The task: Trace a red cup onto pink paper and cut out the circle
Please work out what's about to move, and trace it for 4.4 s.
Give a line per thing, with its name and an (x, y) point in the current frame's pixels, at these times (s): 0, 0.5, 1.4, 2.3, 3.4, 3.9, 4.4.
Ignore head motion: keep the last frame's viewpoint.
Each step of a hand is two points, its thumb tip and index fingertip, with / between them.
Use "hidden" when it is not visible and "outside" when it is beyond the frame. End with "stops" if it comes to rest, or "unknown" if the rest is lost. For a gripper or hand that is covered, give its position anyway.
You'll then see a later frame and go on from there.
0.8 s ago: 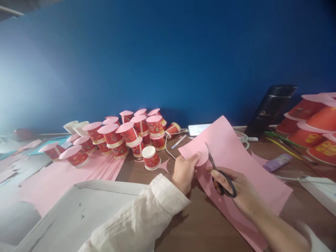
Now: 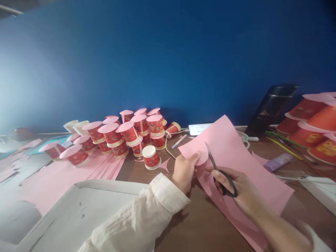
left hand: (201, 151)/(200, 154) (201, 151)/(199, 153) (200, 151)/(199, 152) (198, 148)/(194, 155) (205, 153)/(200, 160) stops
right hand: (212, 170)/(217, 185) (212, 170)/(212, 181) (213, 170)/(209, 177) (213, 170)/(208, 173) (216, 167)/(209, 168) stops

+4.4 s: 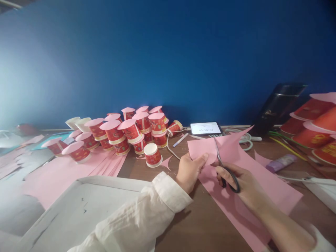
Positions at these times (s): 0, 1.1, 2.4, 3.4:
left hand: (210, 153)/(204, 159) (207, 151)/(201, 159) (202, 149)/(198, 157) (199, 148)/(196, 156)

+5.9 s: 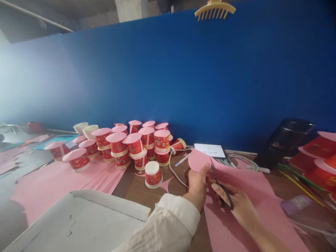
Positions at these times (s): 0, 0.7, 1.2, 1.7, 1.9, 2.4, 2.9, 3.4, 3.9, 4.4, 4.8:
black-handled scissors: (218, 183) (223, 184) (224, 184) (224, 184) (224, 183) stops
large pink paper sheet: hidden (247, 186) (249, 187) (246, 186) (245, 185) (246, 186) (244, 186) (239, 179) stops
right hand: (213, 183)/(209, 188) (216, 185)/(214, 182) (218, 183)/(215, 183) (218, 184)/(216, 183) (218, 184)/(215, 184) (221, 180)/(221, 194) (221, 181)/(219, 191) (221, 181)/(222, 196) (222, 182)/(221, 195) (222, 182)/(224, 197) (222, 182)/(224, 196)

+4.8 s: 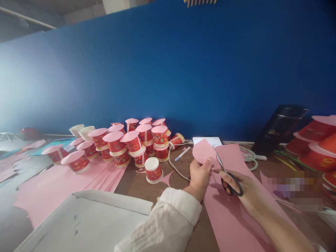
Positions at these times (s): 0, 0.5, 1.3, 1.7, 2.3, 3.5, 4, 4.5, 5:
black-handled scissors: (225, 172) (225, 172) (246, 167) (242, 171) (223, 174) stops
large pink paper sheet: (235, 167) (231, 209) stops
pink paper circle: (204, 152) (204, 152) (223, 163) (202, 157) (202, 154) (206, 155) stops
left hand: (212, 157)/(210, 162) (212, 156)/(210, 162) (230, 173)/(224, 174) (207, 157)/(203, 160) (205, 155)/(202, 156) (211, 158)/(207, 155) stops
right hand: (221, 172)/(223, 185) (220, 170)/(225, 187) (232, 166)/(232, 161) (232, 170)/(228, 166) (217, 173)/(212, 171) (217, 175)/(211, 173) (217, 174)/(219, 186) (216, 173)/(218, 185) (216, 173)/(220, 188)

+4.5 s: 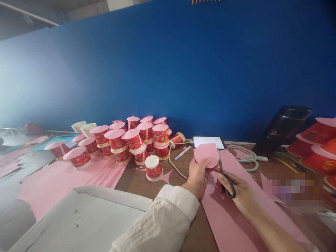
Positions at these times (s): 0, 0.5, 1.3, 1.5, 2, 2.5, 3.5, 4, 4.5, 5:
right hand: (216, 173)/(217, 184) (216, 172)/(220, 187) (217, 173)/(220, 187) (219, 172)/(219, 185) (220, 172)/(222, 189) stops

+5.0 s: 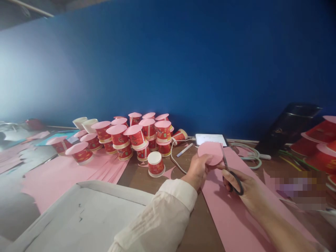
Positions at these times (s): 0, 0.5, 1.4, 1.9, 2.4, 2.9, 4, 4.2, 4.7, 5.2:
left hand: (214, 155)/(214, 151) (214, 155)/(213, 150) (212, 154)/(210, 150) (210, 153)/(208, 148) (213, 156)/(211, 151) (213, 159)/(213, 154) (214, 156)/(211, 151) (215, 157)/(212, 153) stops
right hand: (222, 170)/(226, 184) (222, 170)/(226, 184) (221, 170)/(222, 179) (222, 171)/(217, 169) (221, 171)/(225, 184) (222, 171)/(221, 178) (223, 169)/(217, 168) (223, 168)/(218, 168) (223, 168)/(220, 173) (224, 167)/(221, 175)

